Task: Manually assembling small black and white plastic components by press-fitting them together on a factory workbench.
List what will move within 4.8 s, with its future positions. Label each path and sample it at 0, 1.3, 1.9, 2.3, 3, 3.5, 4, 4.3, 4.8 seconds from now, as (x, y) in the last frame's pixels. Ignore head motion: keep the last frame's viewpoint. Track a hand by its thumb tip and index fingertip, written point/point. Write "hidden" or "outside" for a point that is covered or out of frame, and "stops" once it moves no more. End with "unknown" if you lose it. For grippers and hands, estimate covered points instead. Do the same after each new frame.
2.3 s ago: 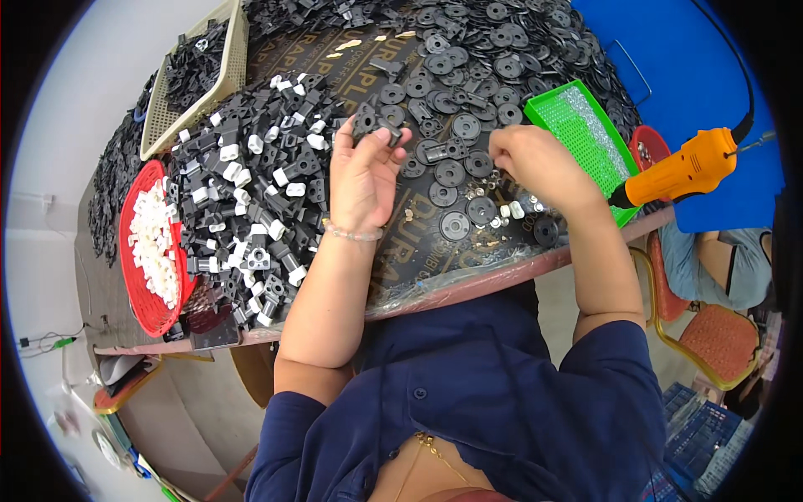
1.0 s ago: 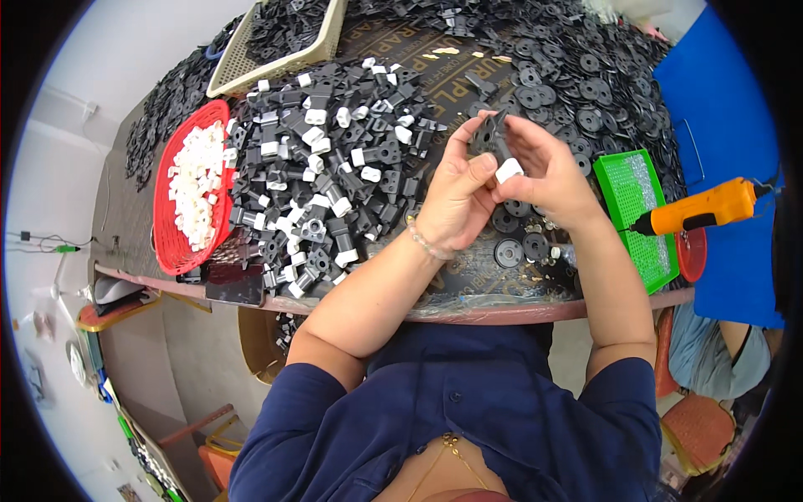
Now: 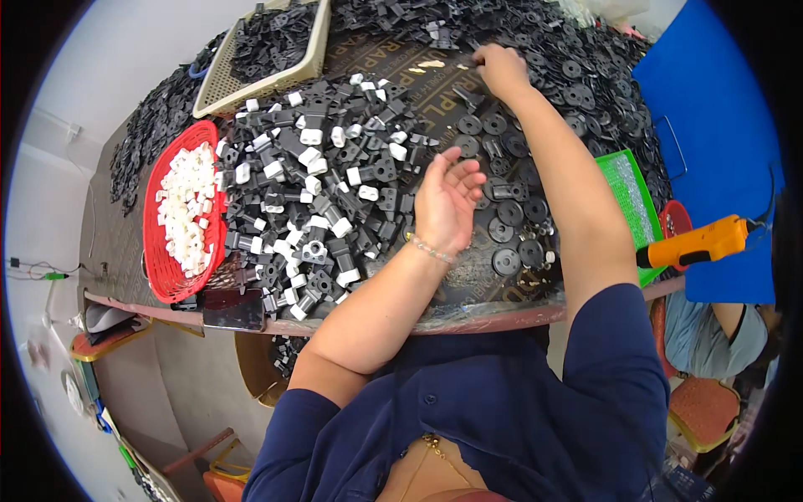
black plastic bracket half: hidden (478, 162) (491, 169) (503, 168) (497, 160) (497, 172) (491, 174) (461, 154) (469, 165)
black plastic bracket half: hidden (505, 162) (498, 169) (506, 168) (500, 159) (498, 171) (492, 173) (462, 154) (470, 164)
small white plastic cap: hidden hidden hidden hidden hidden (577, 222) (559, 208) (506, 174) (499, 181)
left hand: (436, 156)/(459, 153) (473, 167)/(472, 150) (482, 171)/(486, 155) (497, 185)/(498, 161) (494, 179)/(493, 168) (503, 194)/(500, 174) (500, 188)/(482, 153) (476, 169)/(445, 134) (489, 178)/(460, 142)
right hand: (481, 71)/(477, 61) (508, 173)/(507, 148) (509, 179)/(511, 153) (520, 174)/(518, 147) (548, 179)/(545, 150) (574, 264)/(580, 238) (562, 211)/(561, 202) (506, 177)/(502, 165) (501, 183)/(492, 167)

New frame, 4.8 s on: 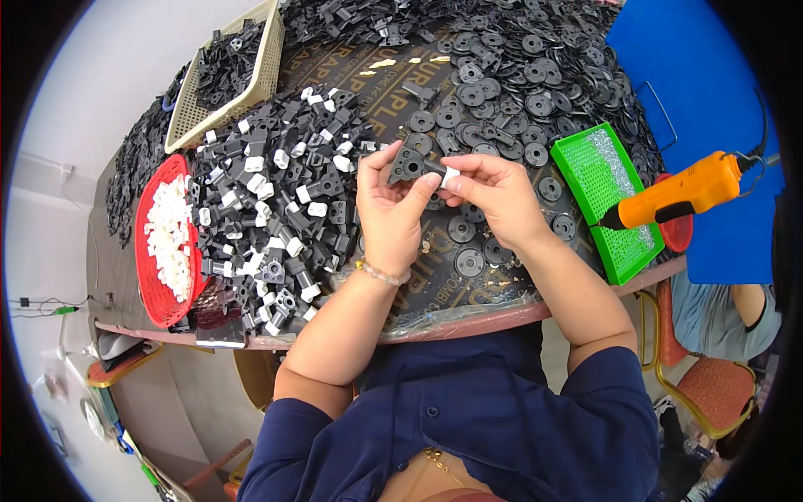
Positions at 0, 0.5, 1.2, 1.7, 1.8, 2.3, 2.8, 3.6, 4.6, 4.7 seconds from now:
black plastic bracket half: (413, 167) (444, 162) hidden hidden hidden hidden hidden hidden hidden hidden
black plastic bracket half: (414, 166) (446, 161) hidden hidden hidden hidden hidden hidden hidden hidden
small white plastic cap: (450, 178) (463, 194) hidden hidden hidden hidden hidden hidden hidden hidden
black plastic bracket half: hidden hidden hidden (413, 94) (418, 133) (406, 154) (407, 157) (434, 162) (447, 162) (447, 163)
left hand: (434, 178)/(401, 144) (433, 176)/(433, 146) (415, 173)/(431, 166) (421, 169)/(386, 136) (428, 170)/(390, 128) (399, 154)/(401, 138) (404, 161)/(400, 143) (423, 168)/(423, 153) (446, 184)/(441, 164) (447, 184)/(441, 165)
right hand: (452, 181)/(442, 164) (449, 210)/(433, 130) (367, 44)/(361, 27) (404, 95)/(414, 85) (413, 134)/(422, 133) (467, 167)/(452, 150) (471, 146)/(456, 129) (454, 172)/(444, 137) (460, 158)/(455, 147) (461, 159)/(455, 146)

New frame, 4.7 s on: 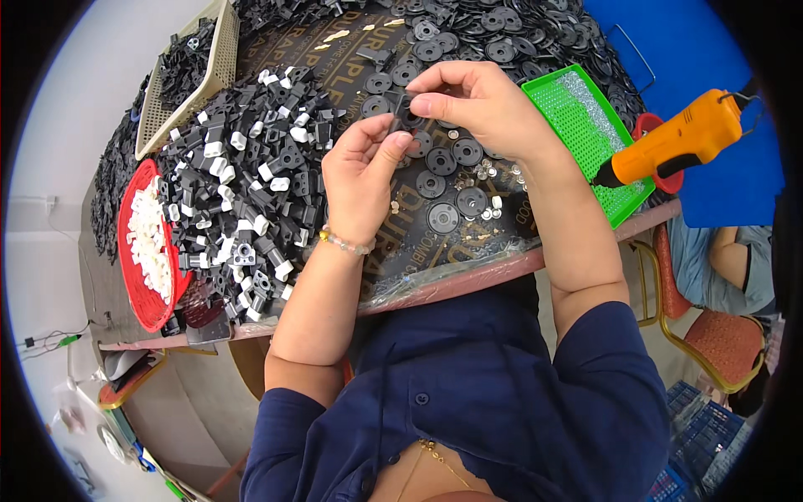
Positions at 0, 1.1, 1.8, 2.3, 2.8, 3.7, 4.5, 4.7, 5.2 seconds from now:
black plastic bracket half: (401, 114) hidden hidden hidden hidden (379, 118) (376, 129) (391, 125) (225, 102)
black plastic bracket half: (405, 112) hidden hidden hidden hidden (380, 117) (377, 128) (392, 123) (225, 100)
handful of white plastic caps: hidden hidden hidden hidden (266, 62) hidden (503, 116) stops
small white plastic cap: hidden hidden hidden hidden hidden (446, 99) (414, 128) (425, 137) (230, 132)
left hand: (404, 136)/(398, 118) (452, 155)/(443, 143) (461, 183)/(453, 165) (463, 177)/(455, 157) (411, 122)/(412, 116) (387, 130)/(363, 107) (398, 131)/(357, 104) (406, 139)/(380, 98) (376, 123)/(392, 117)
right hand: (414, 106)/(408, 96) (145, 303)/(120, 274) (166, 231)/(153, 217) (161, 223)/(161, 214) (245, 83)/(224, 78) (447, 110)/(428, 96) (415, 133)/(412, 116) (422, 143)/(401, 97) (230, 151)/(216, 78)

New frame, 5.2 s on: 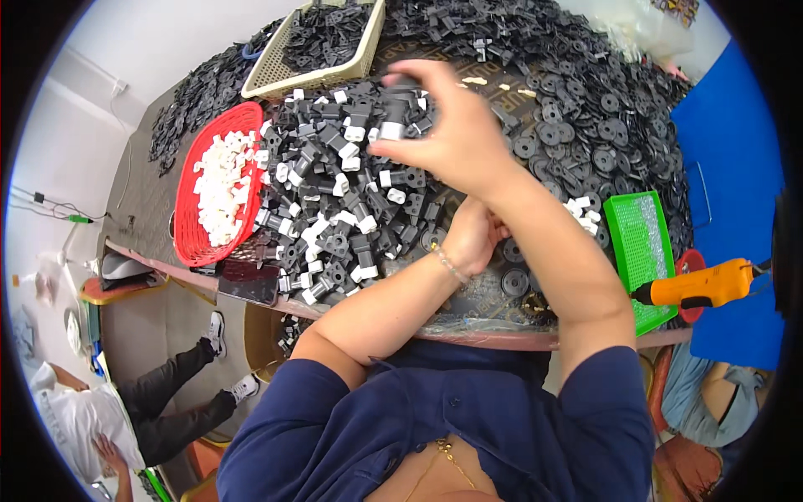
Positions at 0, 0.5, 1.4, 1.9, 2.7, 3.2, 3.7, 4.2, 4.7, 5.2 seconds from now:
handful of black plastic bracket halves: hidden hidden hidden hidden hidden (350, 69) (333, 75) (330, 29) (556, 106) (574, 157)
left hand: (498, 183)/(511, 184) (503, 195)/(510, 190) (481, 166)/(493, 160) (518, 195)/(509, 199) (538, 249)/(531, 221) (528, 218)/(524, 190) (529, 210)/(525, 192) (527, 206)/(521, 186) (512, 188)/(513, 187) (491, 172)/(486, 176)
right hand: (383, 149)/(399, 77) (469, 57)/(476, 29) (497, 184)/(494, 161) (421, 73)/(428, 38) (333, 74)/(327, 48) (335, 92)/(315, 78) (341, 94)/(317, 81) (331, 40)/(326, 21) (553, 126)/(551, 77) (575, 157)/(576, 132)

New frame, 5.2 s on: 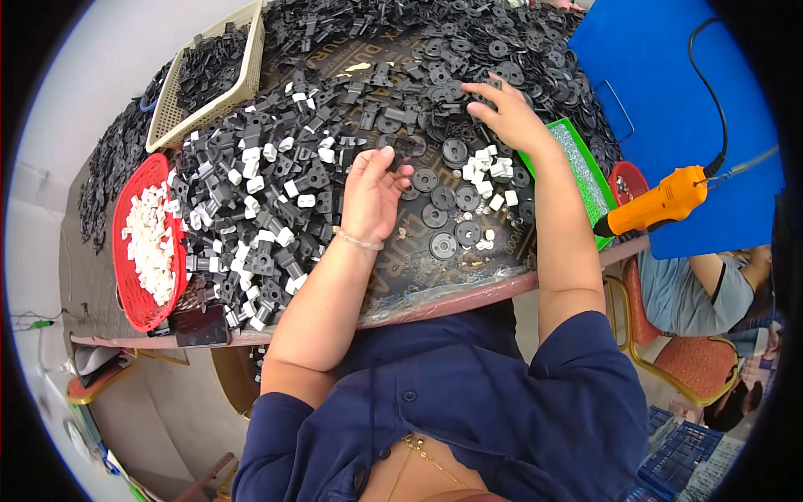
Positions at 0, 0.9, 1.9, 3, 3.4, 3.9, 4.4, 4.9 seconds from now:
black plastic bracket half: (395, 157) (405, 150) (415, 153) (397, 143) (425, 156) (405, 145) (390, 157) (395, 149)
black plastic bracket half: hidden (438, 138) (416, 150) (398, 141) (427, 154) (406, 144) (392, 156) (396, 148)
left hand: (387, 151)/(384, 156) (400, 159)/(398, 136) (417, 169)/(413, 152) (409, 157)/(409, 152) (429, 171)/(426, 156) (406, 165)/(401, 157) (404, 164)/(382, 142) (409, 167)/(382, 137)
right hand: (471, 111)/(467, 86) (436, 149)/(436, 118) (452, 120)/(455, 101) (201, 79)/(208, 45) (434, 149)/(423, 131) (457, 150)/(463, 135) (425, 164)/(424, 156) (421, 176)/(417, 149)

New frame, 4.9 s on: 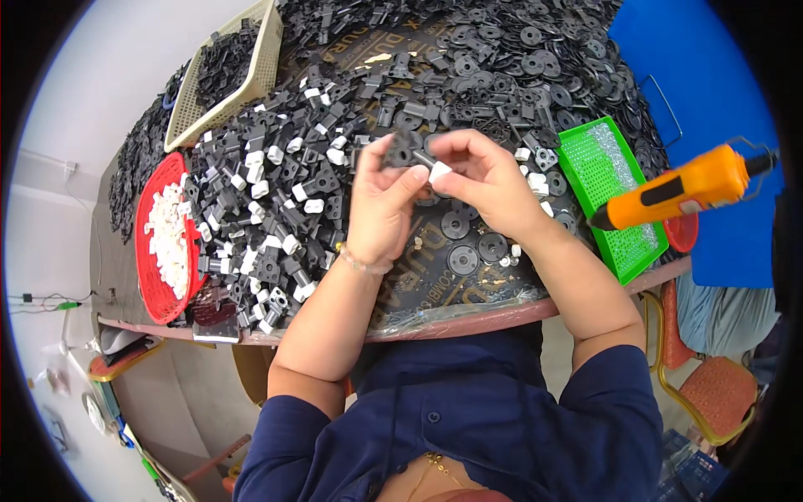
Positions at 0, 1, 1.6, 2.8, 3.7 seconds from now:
small white plastic cap: (440, 174) (304, 170) hidden hidden hidden
pile of assembled black and white parts: (270, 203) (267, 210) (260, 214) (258, 209) (254, 195)
left hand: (423, 172)/(395, 136) (393, 295)/(361, 251) (314, 284)/(239, 247) (312, 269)/(240, 232) (427, 202)/(405, 149)
right hand: (437, 183)/(434, 150) (299, 181)/(288, 119) (283, 205)/(280, 140) (237, 202)/(211, 153) (484, 82)/(482, 71)

